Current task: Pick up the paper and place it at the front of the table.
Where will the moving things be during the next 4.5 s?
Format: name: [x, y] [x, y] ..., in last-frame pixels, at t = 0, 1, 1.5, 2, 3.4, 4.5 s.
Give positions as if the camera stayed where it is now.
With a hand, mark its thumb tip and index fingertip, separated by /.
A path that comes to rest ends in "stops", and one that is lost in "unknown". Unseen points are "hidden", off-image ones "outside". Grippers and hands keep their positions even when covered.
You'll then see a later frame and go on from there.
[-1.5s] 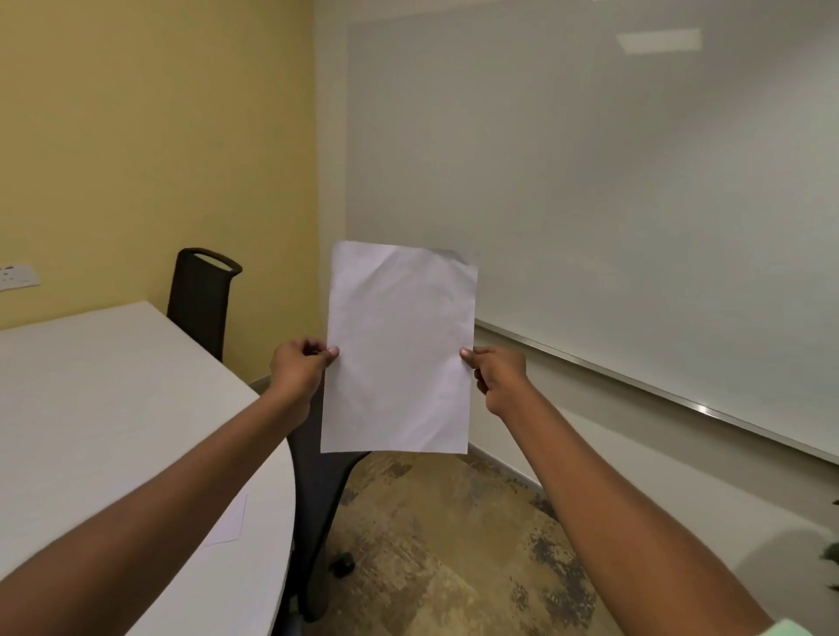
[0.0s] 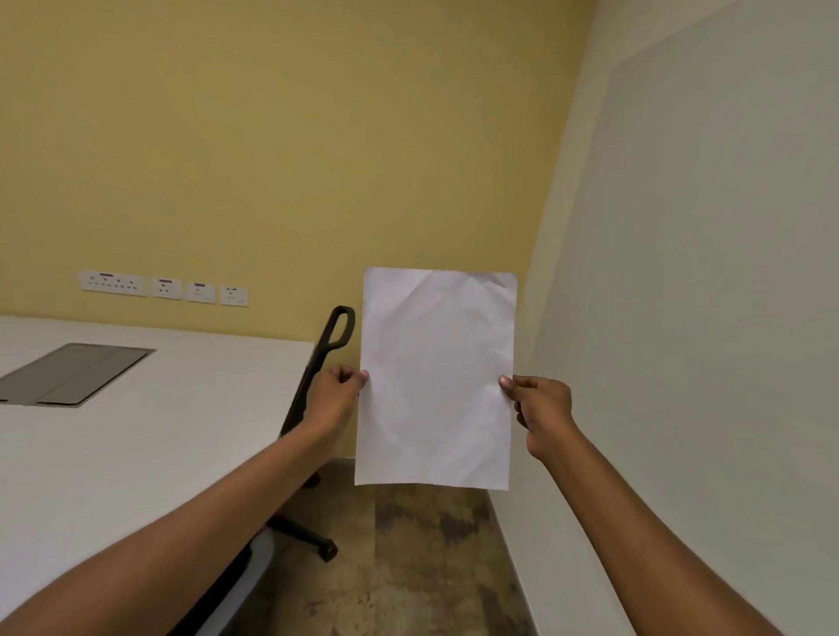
white sheet of paper: [437, 379] [373, 263] [316, 255] [269, 292] [251, 380] [250, 375]
left hand: [364, 367]/[367, 381] [337, 265]/[342, 273] [290, 261]/[293, 266] [249, 299]/[253, 300] [233, 394]/[233, 396] [237, 391]/[234, 393]
right hand: [499, 377]/[503, 379] [397, 251]/[401, 251] [332, 242]/[334, 241] [273, 279]/[277, 277] [253, 368]/[256, 366] [254, 363]/[255, 357]

